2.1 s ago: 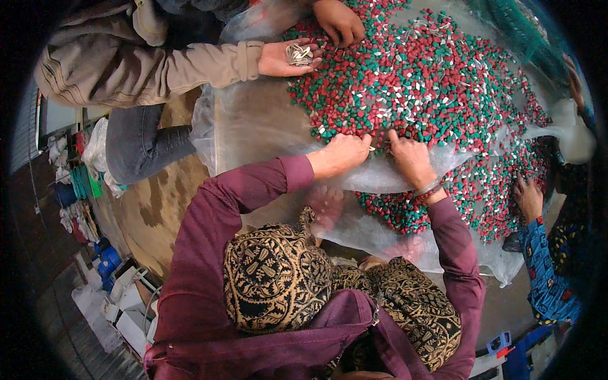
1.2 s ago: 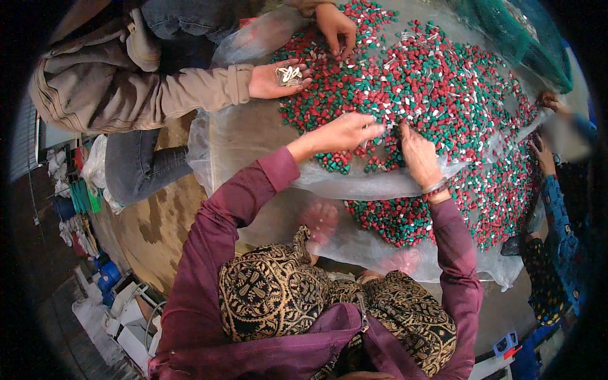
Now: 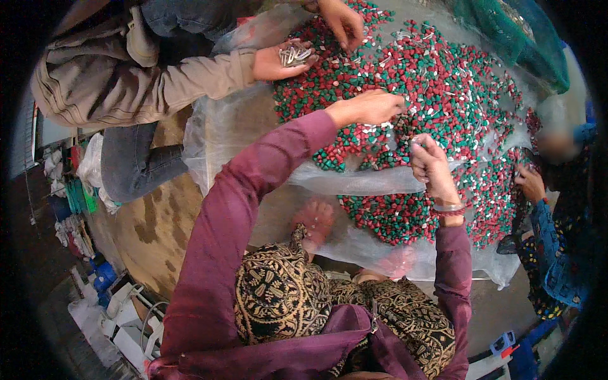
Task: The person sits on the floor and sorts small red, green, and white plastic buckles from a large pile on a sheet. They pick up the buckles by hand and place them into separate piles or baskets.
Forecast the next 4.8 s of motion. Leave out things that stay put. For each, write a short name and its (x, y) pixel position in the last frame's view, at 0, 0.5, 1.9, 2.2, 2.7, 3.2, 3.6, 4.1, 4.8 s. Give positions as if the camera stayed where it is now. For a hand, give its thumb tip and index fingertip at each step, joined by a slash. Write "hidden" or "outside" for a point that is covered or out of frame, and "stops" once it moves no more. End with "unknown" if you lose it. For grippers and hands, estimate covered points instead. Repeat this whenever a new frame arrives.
handful of small silver metal pieces: hidden hidden hidden (370, 112) (385, 103) (379, 105) (374, 107) hidden hidden
handful of small silver metal pieces: hidden (460, 154) hidden hidden (486, 165) hidden hidden hidden (502, 172)
left hand: (402, 111)/(406, 110) (368, 133)/(379, 133) (364, 124)/(361, 115) (374, 119)/(373, 115) (404, 89)/(405, 102) (409, 110)/(405, 107) (393, 100)/(387, 110) (433, 133)/(426, 137) (395, 169)/(396, 165)
right hand: (419, 146)/(416, 141) (473, 139)/(465, 137) (391, 127)/(390, 122) (401, 140)/(402, 139) (494, 150)/(489, 152) (442, 115)/(442, 108) (417, 147)/(420, 138) (452, 143)/(448, 140) (513, 151)/(505, 154)

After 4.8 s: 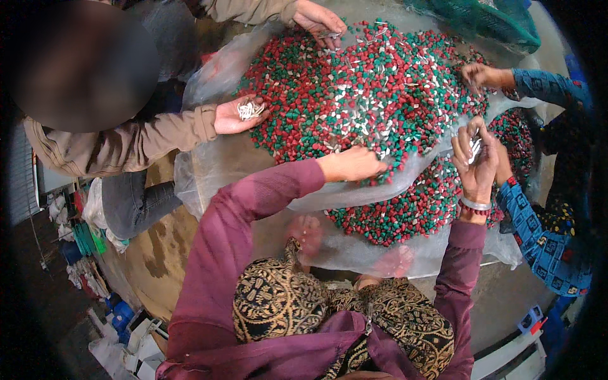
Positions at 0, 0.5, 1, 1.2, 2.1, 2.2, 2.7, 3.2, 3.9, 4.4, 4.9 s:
handful of small silver metal pieces: (474, 150) (464, 150) (455, 149) (447, 153) (448, 156) (449, 156) (450, 157) (416, 153) hidden hidden (431, 154)
left hand: (373, 172)/(373, 167) (374, 162)/(377, 158) (360, 124)/(358, 118) (355, 128)/(358, 119) (340, 77)/(346, 92) (360, 88)/(360, 99) (363, 142)/(357, 137) (365, 104)/(365, 97) (327, 94)/(336, 99) (383, 95)/(374, 90) (371, 106)/(372, 109)
right hand: (481, 126)/(473, 131) (426, 135)/(425, 134) (464, 118)/(459, 136) (449, 127)/(443, 137) (376, 130)/(375, 125) (383, 139)/(384, 133) (461, 142)/(452, 153) (419, 126)/(404, 135) (386, 114)/(384, 108) (397, 145)/(395, 141) (430, 135)/(424, 126)

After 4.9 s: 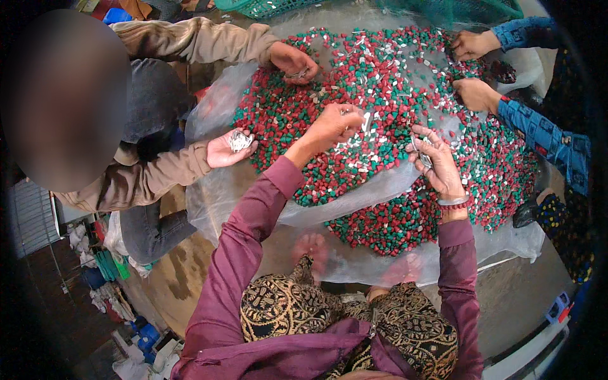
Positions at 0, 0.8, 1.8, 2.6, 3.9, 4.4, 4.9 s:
handful of small silver metal pieces: hidden (371, 153) hidden hidden hidden hidden (365, 135)
left hand: (357, 120)/(358, 123) (367, 130)/(384, 134) (401, 105)/(405, 98) (364, 116)/(364, 114) (360, 104)/(351, 105) (372, 107)/(371, 102) (364, 111)/(376, 125)
right hand: (420, 139)/(414, 131) (373, 152)/(369, 127) (456, 142)/(455, 125) (398, 158)/(393, 144) (402, 117)/(398, 113) (406, 111)/(396, 108) (388, 142)/(385, 131)

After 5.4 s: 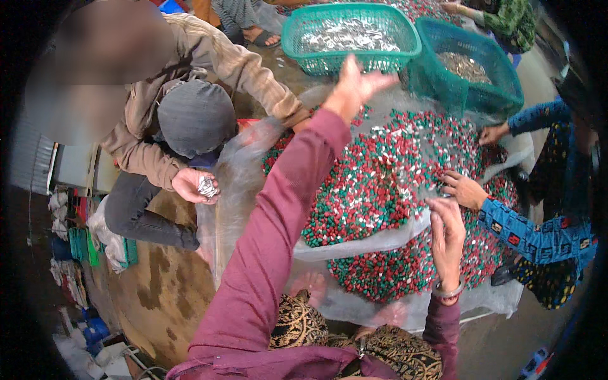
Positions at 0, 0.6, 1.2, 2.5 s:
left hand: (353, 56)/(369, 67) (252, 290)/(260, 266) (226, 298)/(252, 281) outside
right hand: (434, 214)/(429, 202) (465, 334)/(471, 307) (500, 346)/(495, 326) unknown

